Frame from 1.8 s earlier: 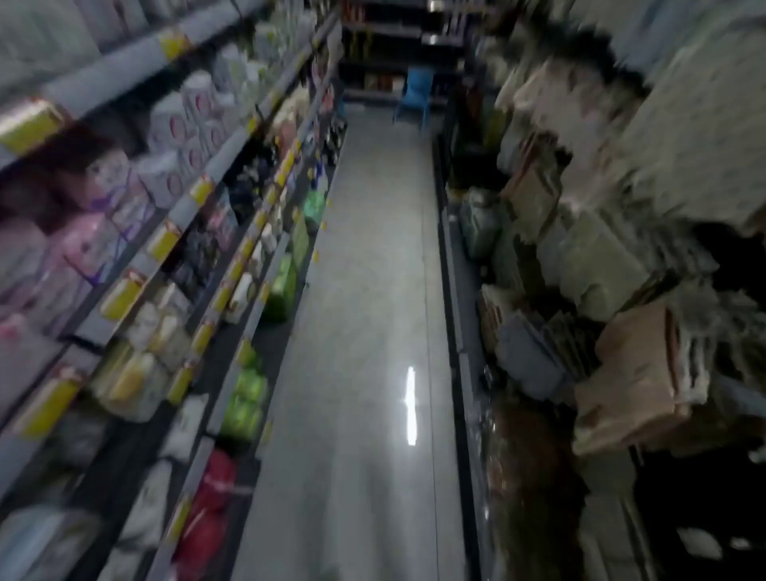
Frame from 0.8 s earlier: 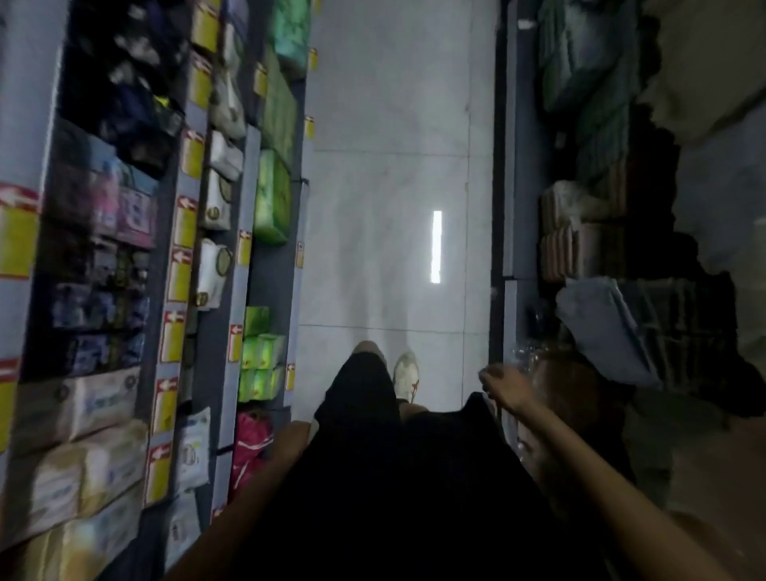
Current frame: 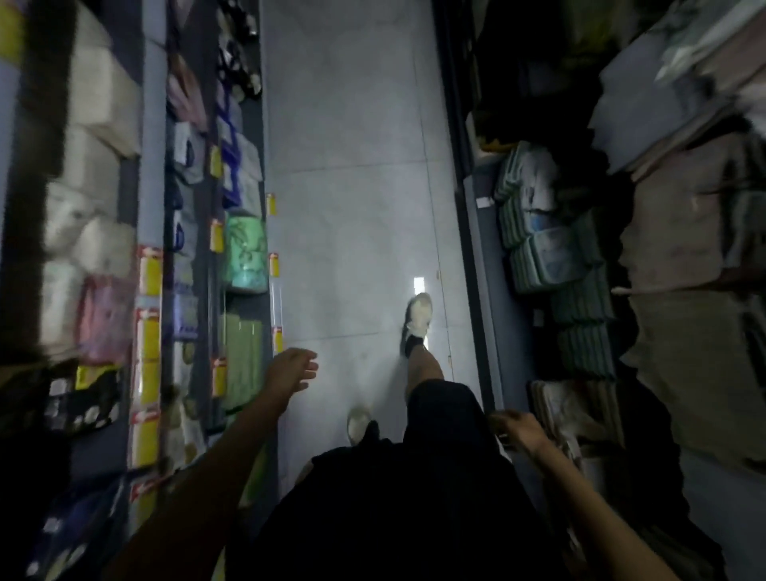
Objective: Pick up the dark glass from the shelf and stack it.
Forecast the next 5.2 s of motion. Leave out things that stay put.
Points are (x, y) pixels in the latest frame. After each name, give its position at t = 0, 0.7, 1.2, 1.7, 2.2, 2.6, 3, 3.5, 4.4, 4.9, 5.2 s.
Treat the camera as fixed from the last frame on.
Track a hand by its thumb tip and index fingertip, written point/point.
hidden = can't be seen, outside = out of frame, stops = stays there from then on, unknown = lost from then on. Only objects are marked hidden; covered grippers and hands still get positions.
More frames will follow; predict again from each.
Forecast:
left hand: (314, 359)/(315, 362) (302, 153)/(311, 152) outside unknown
right hand: (496, 426)/(497, 434) (387, 37)/(383, 42) outside outside unknown

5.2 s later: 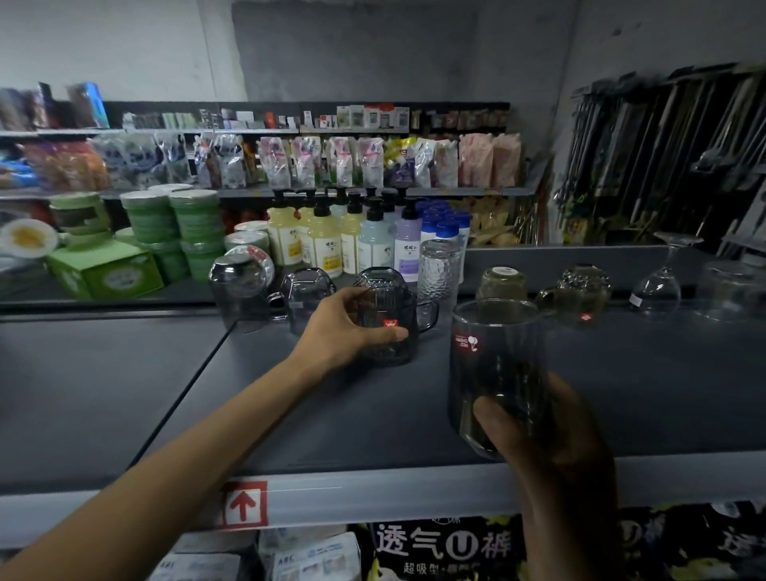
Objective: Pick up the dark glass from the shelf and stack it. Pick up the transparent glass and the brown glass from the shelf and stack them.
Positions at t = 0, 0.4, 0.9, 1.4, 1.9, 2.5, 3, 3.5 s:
dark smoky glass tumbler: (497, 374) (365, 370) (205, 341) (223, 312) (223, 318) (227, 330) stops
left hand: (404, 337)/(369, 294) (299, 335)/(320, 311) (184, 370)/(179, 308) (214, 322)/(196, 288) (213, 321)/(201, 292) outside unknown
right hand: (475, 420)/(507, 367) (334, 431)/(374, 361) (172, 389)/(209, 340) (214, 345)/(240, 304) (207, 353)/(238, 313) outside outside outside

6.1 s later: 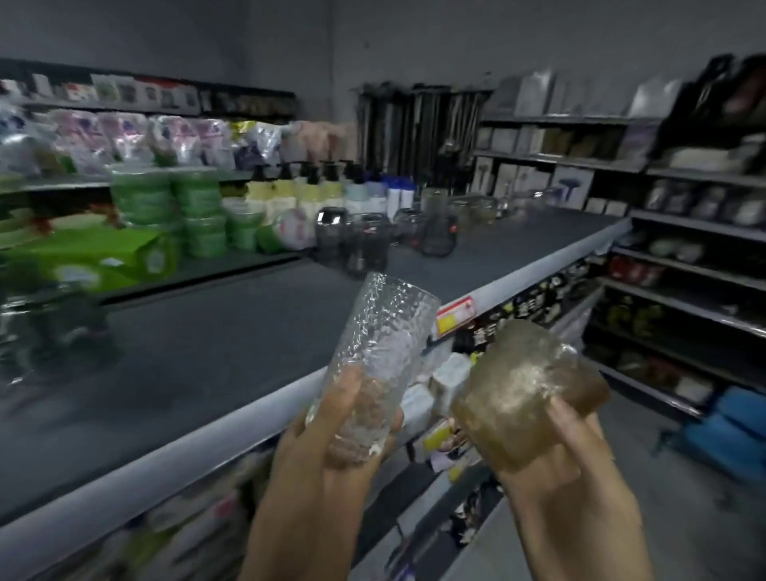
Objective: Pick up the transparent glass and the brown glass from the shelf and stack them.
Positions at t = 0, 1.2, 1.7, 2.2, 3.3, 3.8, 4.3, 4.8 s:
tall clear textured glass: hidden (542, 202) (517, 205) (493, 209) (504, 204) (535, 192) stops
brown glass tumbler: hidden (571, 226) (559, 218) (550, 211) (554, 215) (545, 219) (502, 218) (496, 221)

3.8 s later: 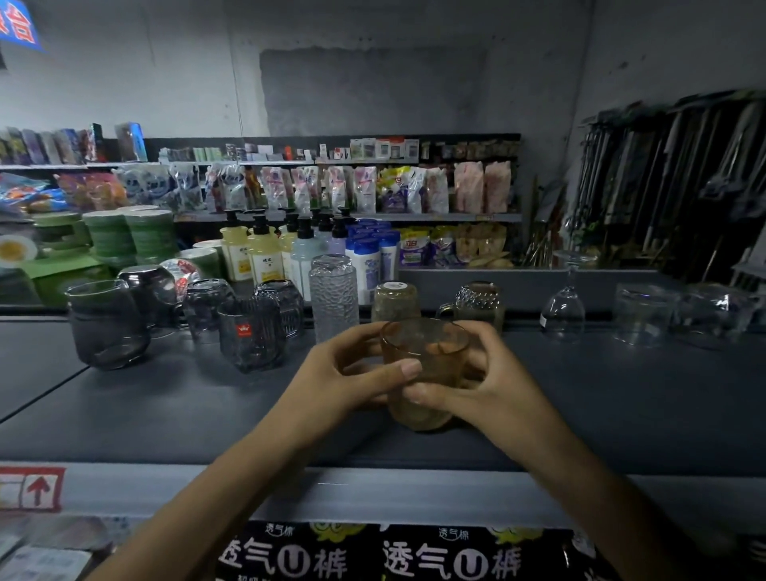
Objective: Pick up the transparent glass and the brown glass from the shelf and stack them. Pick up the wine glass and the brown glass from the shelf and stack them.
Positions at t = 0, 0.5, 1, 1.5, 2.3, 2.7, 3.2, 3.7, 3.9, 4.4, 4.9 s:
brown glass tumbler: (424, 373) (402, 336) (399, 336) (395, 333) hidden hidden hidden hidden hidden hidden hidden
left hand: (407, 370)/(405, 332) (400, 332)/(384, 303) (392, 332)/(379, 307) (349, 350)/(348, 329) unknown
right hand: (412, 403)/(436, 334) (400, 356)/(411, 305) (390, 357)/(412, 306) (421, 350)/(438, 299) outside outside outside outside outside outside outside

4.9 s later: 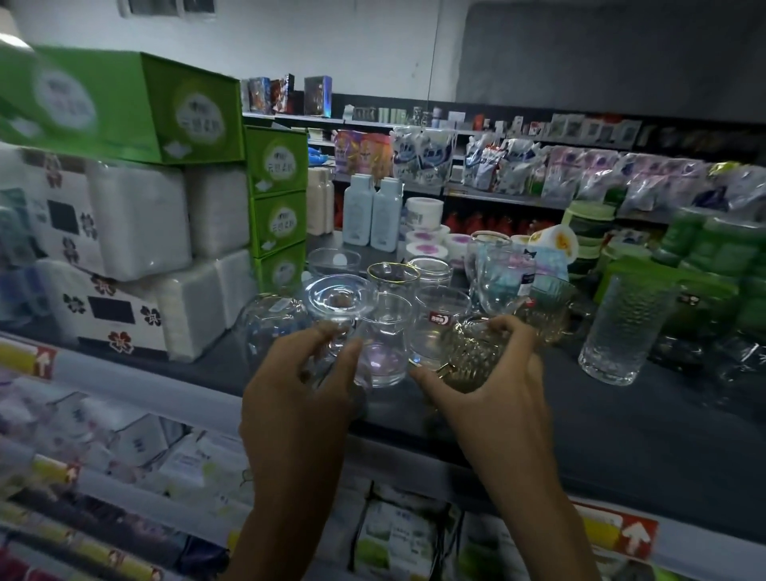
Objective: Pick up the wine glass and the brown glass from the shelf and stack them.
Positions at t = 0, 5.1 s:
clear wine glass: (336, 333) outside
left hand: (358, 333)/(345, 330) outside

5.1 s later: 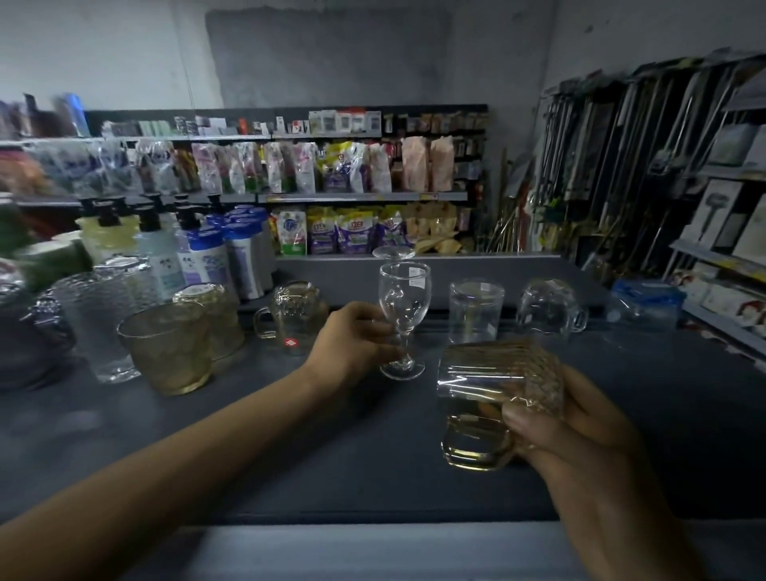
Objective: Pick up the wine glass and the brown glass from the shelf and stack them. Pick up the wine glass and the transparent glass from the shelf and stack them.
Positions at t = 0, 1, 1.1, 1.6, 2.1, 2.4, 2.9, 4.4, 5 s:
brown ribbed glass mug: (499, 389) (271, 345) (274, 342) (277, 344) (182, 471) hidden hidden hidden hidden
left hand: (396, 359)/(383, 330) (278, 371)/(246, 318) (284, 366)/(254, 314) (288, 357)/(257, 309) outside unknown
right hand: (503, 417)/(504, 356) (250, 390)/(290, 324) (256, 384)/(294, 326) (266, 387)/(303, 329) outside outside unknown

